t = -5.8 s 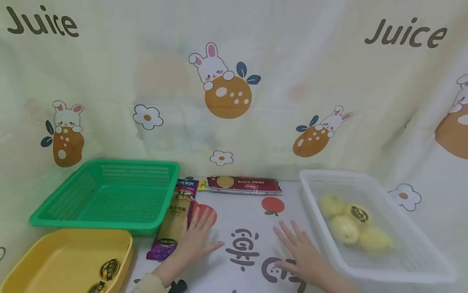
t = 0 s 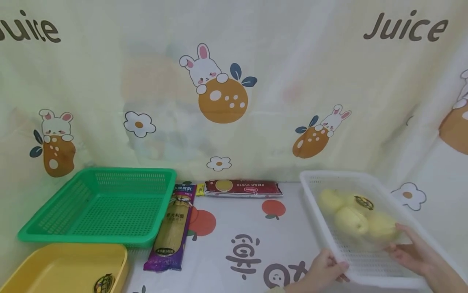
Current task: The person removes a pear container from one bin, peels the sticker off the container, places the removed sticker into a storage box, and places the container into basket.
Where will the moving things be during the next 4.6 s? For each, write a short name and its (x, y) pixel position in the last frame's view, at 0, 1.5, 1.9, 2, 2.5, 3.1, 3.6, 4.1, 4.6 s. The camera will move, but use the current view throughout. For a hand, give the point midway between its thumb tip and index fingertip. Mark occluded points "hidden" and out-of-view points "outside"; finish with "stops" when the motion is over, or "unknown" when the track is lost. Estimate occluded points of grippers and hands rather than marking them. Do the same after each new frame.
clear plastic container of pears: (360, 216) (319, 226) (282, 229) (272, 230) (258, 233) (248, 249) (247, 253) stops
black and gold sticker: (363, 203) (326, 211) (288, 217) (278, 217) (263, 219) (250, 237) (250, 243) stops
left hand: (347, 259) (273, 207) (241, 215) (234, 217) (222, 228) (213, 245) (214, 251) stops

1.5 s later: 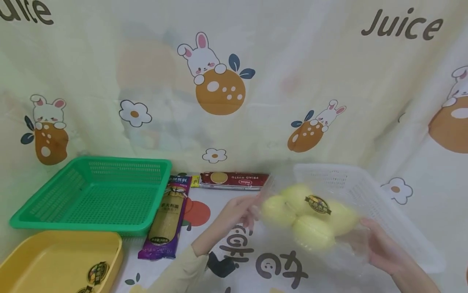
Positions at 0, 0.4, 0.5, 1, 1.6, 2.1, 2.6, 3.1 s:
clear plastic container of pears: (311, 218) (275, 221) (265, 222) (252, 224) (241, 240) (240, 244) stops
black and gold sticker: (317, 204) (281, 209) (270, 209) (256, 212) (244, 228) (243, 234) stops
left hand: (267, 199) (236, 206) (228, 209) (216, 219) (207, 236) (208, 241) stops

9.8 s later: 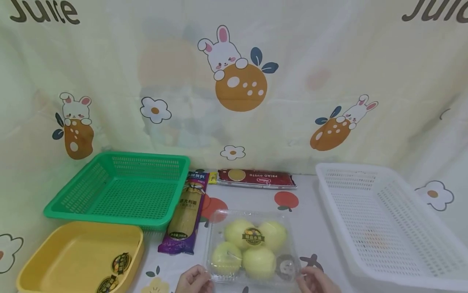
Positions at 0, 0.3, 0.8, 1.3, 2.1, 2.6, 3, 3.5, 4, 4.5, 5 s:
right hand: (304, 269) (302, 264) (275, 252) (258, 244) (250, 235) stops

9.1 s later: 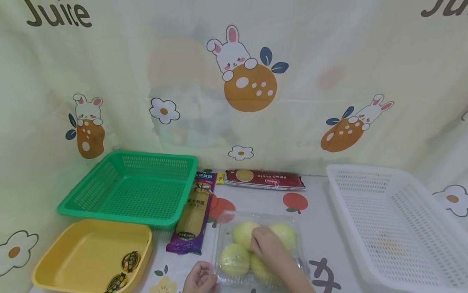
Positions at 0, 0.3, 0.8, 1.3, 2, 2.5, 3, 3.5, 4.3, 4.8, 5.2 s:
black and gold sticker: hidden hidden (261, 238) (265, 237) (262, 236) (261, 236) (265, 233) (268, 231) (272, 229) (280, 226) (280, 229)
right hand: (263, 239) (266, 236) (269, 232) (273, 229) (267, 237) (269, 237) (273, 230) (279, 226) (285, 223) (292, 220) (290, 222)

